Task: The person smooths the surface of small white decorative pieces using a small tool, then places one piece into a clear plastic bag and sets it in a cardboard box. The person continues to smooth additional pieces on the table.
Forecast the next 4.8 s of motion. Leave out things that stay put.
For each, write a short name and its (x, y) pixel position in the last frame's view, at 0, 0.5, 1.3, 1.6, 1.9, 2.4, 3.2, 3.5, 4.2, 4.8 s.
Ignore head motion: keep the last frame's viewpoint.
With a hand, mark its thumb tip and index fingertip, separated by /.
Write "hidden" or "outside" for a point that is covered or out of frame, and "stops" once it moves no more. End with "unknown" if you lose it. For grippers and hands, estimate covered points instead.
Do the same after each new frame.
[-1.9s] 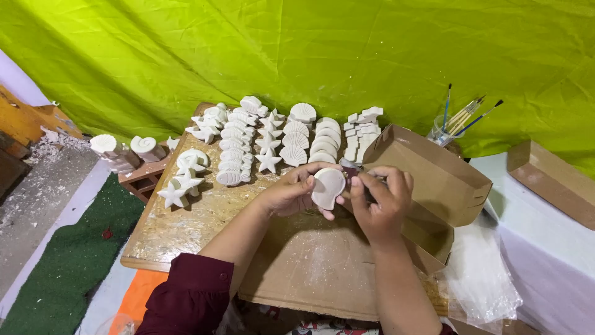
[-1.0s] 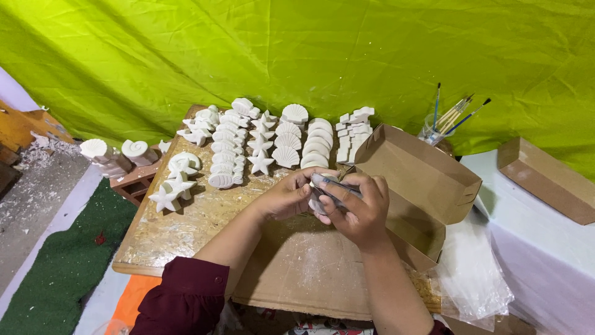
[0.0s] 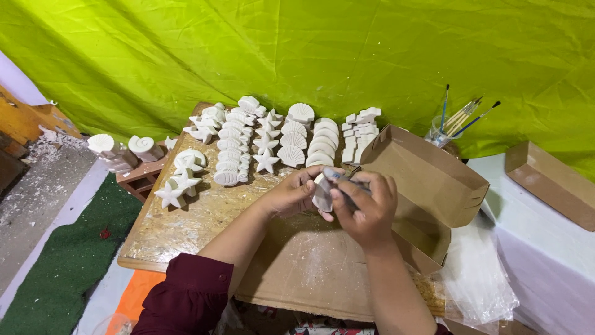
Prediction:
white plaster spiral shell: (323, 192) (322, 192) (319, 193) (320, 189) (319, 191) (318, 191) (320, 188) (319, 189) (319, 186) (319, 178)
folded sandpaper piece: (341, 179) (341, 181) (338, 183) (330, 190) (340, 180) (336, 183) (331, 187) (330, 188) (335, 184) (337, 190)
left hand: (313, 180)/(343, 170) (311, 177)/(343, 166) (304, 165)/(341, 175) (307, 161)/(344, 169) (305, 163)/(338, 172) (306, 162)/(341, 176) (308, 162)/(336, 179) (310, 158)/(339, 178) (314, 151)/(332, 187) (303, 154)/(334, 164)
right hand: (334, 191)/(338, 186) (333, 191)/(337, 187) (331, 194)/(336, 188) (319, 201)/(323, 197) (333, 190)/(336, 185) (331, 192)/(334, 188) (322, 198)/(326, 193) (321, 199)/(326, 195) (326, 192)/(330, 191) (331, 197)/(335, 195)

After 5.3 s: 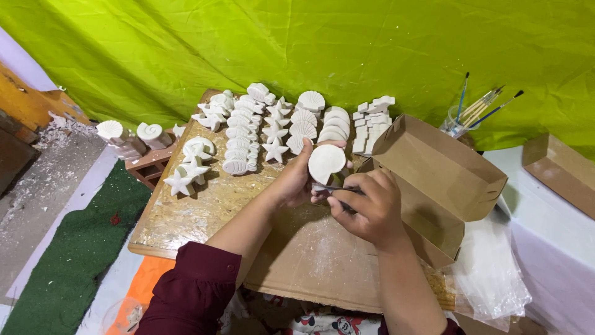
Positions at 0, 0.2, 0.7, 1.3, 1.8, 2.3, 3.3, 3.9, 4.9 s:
white plaster spiral shell: (326, 164) (326, 164) (326, 166) (331, 179) (331, 180) (329, 191) (326, 188) (323, 192) (324, 196)
folded sandpaper piece: (338, 189) (349, 176) (350, 177) (354, 167) (354, 169) (346, 176) (353, 173) (346, 180) (347, 182)
left hand: (308, 130)/(350, 137) (307, 131)/(348, 136) (307, 139)/(345, 145) (315, 146)/(353, 170) (312, 143)/(348, 173) (317, 156)/(343, 186) (309, 141)/(350, 186) (310, 142)/(349, 190) (310, 149)/(336, 201)
right hand: (331, 195)/(336, 197) (343, 183)/(348, 183) (345, 183)/(351, 182) (347, 173)/(354, 173) (356, 170)/(358, 176) (342, 175)/(345, 180) (354, 172)/(356, 177) (339, 181)/(343, 183) (337, 182)/(341, 184)

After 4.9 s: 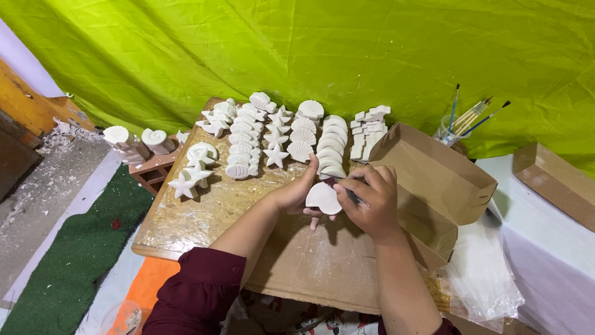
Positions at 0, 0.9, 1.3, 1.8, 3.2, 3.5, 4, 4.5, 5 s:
white plaster spiral shell: (324, 198) (322, 198) (319, 194) (321, 181) (341, 177) (336, 174) (333, 173) (334, 173) (332, 178)
folded sandpaper piece: (346, 184) (345, 185) (341, 184) (329, 193) (356, 245) stops
clear plastic bag: hidden hidden hidden hidden (493, 258) (493, 258) (489, 258) (510, 259) (473, 253)
left hand: (310, 153)/(335, 203) (306, 148)/(333, 203) (302, 146)/(339, 197) (297, 145)/(335, 180) (346, 198)/(355, 167) (340, 194)/(349, 163) (338, 193)/(347, 163) stops
right hand: (336, 185)/(340, 186) (336, 188)/(342, 188) (333, 188)/(336, 187) (323, 198)/(326, 198) (483, 260)/(486, 247) (461, 274)/(474, 251) (482, 266)/(475, 260) (559, 281)/(552, 277) (495, 266)/(481, 252)

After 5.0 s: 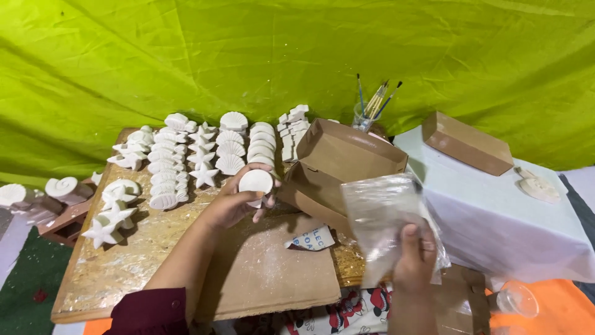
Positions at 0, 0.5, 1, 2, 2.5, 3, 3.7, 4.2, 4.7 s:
white plaster spiral shell: (256, 186) (239, 184) (233, 185) (273, 200) (315, 191) (317, 199) (307, 191) (292, 204) (284, 214)
clear plastic bag: (386, 223) (276, 193) (278, 199) (266, 216) (255, 209) (254, 224) (256, 250) (249, 251) (245, 250)
left hand: (263, 195)/(271, 171) (240, 174)/(251, 172) (229, 172)/(242, 171) (264, 189)/(277, 183) (258, 181)/(255, 153) (267, 199)/(264, 174) (278, 218)/(279, 213) (274, 212)/(270, 202) (276, 209)/(273, 201)
right hand: (412, 228)/(401, 219) (286, 185)/(290, 195) (293, 190)/(317, 164) (270, 209)/(278, 198) (327, 198)/(326, 188) (342, 191)/(317, 175) (307, 193)/(319, 180) (286, 201)/(293, 188) (281, 204)/(290, 182)

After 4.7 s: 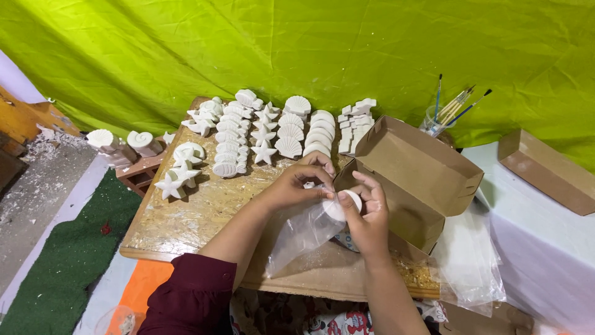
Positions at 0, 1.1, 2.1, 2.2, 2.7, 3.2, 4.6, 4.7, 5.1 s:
white plaster spiral shell: (342, 205) (355, 197) (340, 175) (339, 175) (335, 194) (335, 191) (327, 185) (329, 188) (328, 197)
clear plastic bag: (305, 230) (314, 223) (317, 218) (320, 221) (334, 231) (320, 232) (305, 214) (310, 218) (308, 220)
left hand: (335, 198)/(333, 190) (335, 199)/(336, 184) (327, 177)/(332, 160) (326, 181)/(333, 154) (330, 195)/(343, 174) (330, 190)/(332, 176) (324, 172)/(327, 161) (327, 174)/(330, 167) (332, 179)/(333, 174)
right hand: (341, 194)/(354, 174) (355, 188)/(367, 184) (347, 192)/(359, 184) (349, 191)/(355, 186) (360, 188)/(364, 193) (335, 198)/(349, 175) (347, 192)/(348, 188) (350, 190)/(352, 188) (328, 206)/(339, 186)

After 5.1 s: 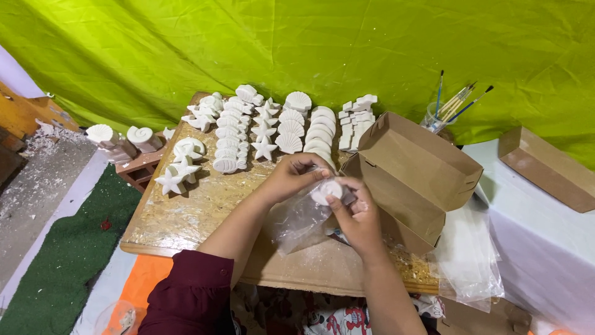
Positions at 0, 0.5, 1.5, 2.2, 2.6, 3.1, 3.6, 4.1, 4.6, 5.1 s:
white plaster spiral shell: (327, 193) (317, 201) (314, 206) (347, 182) (335, 181) (329, 181) (356, 173) (324, 176) stops
clear plastic bag: (307, 216) (303, 216) (304, 210) (356, 182) (348, 181) (342, 179) (357, 175) (338, 177) (338, 181) (341, 183)
left hand: (331, 175)/(332, 170) (329, 185)/(330, 180) (327, 176)/(327, 169) (330, 194)/(335, 174) (329, 189)/(329, 178) (326, 186)/(326, 171) (326, 185)/(326, 145) (324, 182)/(327, 169) (321, 186)/(325, 177) (327, 203)/(337, 162)
right hand: (327, 202)/(338, 183) (324, 212)/(330, 193) (319, 207)/(321, 199) (346, 190)/(363, 174) (354, 191)/(356, 191) (337, 197)/(349, 189) (364, 180)/(373, 178) (338, 191)/(341, 185) (368, 188)/(360, 192) (333, 191)/(342, 186)

